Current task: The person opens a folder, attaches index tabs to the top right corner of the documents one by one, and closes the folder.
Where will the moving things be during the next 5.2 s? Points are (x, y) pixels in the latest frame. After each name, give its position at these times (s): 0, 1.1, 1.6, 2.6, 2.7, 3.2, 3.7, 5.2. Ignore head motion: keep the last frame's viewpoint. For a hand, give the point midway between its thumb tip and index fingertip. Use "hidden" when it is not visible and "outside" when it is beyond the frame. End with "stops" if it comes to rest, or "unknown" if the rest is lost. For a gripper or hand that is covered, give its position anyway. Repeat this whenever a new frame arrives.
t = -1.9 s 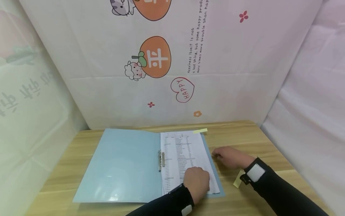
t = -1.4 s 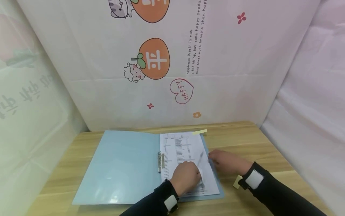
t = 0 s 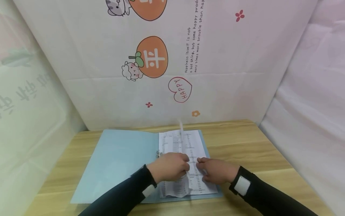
printed paper sheet: (178, 157) (144, 163) (145, 164) (142, 164) stops
left hand: (190, 173) (127, 188) (130, 197) (174, 211) stops

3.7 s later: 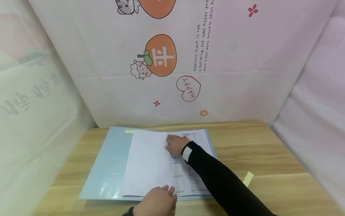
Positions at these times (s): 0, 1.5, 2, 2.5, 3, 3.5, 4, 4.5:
yellow index tab pad: (247, 179) (247, 182) (242, 174) (236, 173) (219, 170) (197, 181) (196, 184) (189, 184)
left hand: (178, 208) (180, 210) (180, 210) (178, 210) (195, 202) (199, 181) (197, 185) (194, 186)
right hand: (169, 143) (252, 182) (249, 176) (241, 169) (219, 171) (199, 182) (196, 185) (194, 184)

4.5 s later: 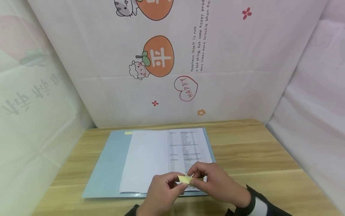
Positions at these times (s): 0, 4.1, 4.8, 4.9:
yellow index tab pad: (187, 179) hidden (236, 177) (236, 177)
yellow index tab: hidden (212, 158) (210, 143) (210, 144)
left hand: (191, 182) (234, 186) (209, 143) (208, 142)
right hand: (192, 180) (224, 160) (219, 144) (217, 143)

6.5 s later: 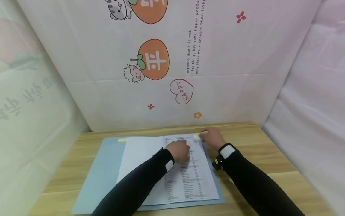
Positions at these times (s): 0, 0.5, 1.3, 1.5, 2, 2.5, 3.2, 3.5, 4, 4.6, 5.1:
printed paper sheet: (190, 169) (190, 169) (190, 169) (190, 169) (190, 169) (190, 169) (190, 169) (190, 169) (190, 169) (190, 169) (183, 162)
left hand: (192, 155) (195, 146) (196, 145) (196, 146) (201, 147) (200, 149) (200, 148) (199, 149) (199, 150) (199, 176) (203, 189)
right hand: (203, 134) (201, 135) (202, 136) (202, 136) (199, 131) (204, 141) (197, 140) (206, 142) (211, 160) (209, 166) (211, 164)

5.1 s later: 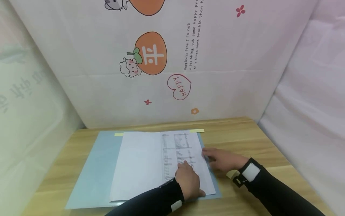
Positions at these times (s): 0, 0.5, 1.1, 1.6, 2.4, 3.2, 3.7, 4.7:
printed paper sheet: (185, 159) (185, 158) (182, 157) (184, 155) (180, 156) (160, 160) (145, 163) (139, 165)
yellow index tab: (197, 131) (197, 127) (197, 130) (197, 128) (177, 122) (148, 130) (126, 135) (120, 134)
left hand: (201, 185) (199, 182) (192, 179) (199, 164) (191, 168) (156, 166) (135, 172) (165, 198)
right hand: (209, 159) (210, 157) (208, 162) (203, 172) stops

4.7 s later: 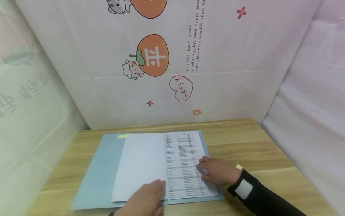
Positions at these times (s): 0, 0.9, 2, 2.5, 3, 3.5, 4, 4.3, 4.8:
left hand: (167, 198) (171, 206) (172, 206) (173, 206) (174, 208) (177, 215) stops
right hand: (203, 172) (164, 164) (164, 145) (162, 148) (169, 185) (170, 197) (208, 178) (239, 170) (246, 173)

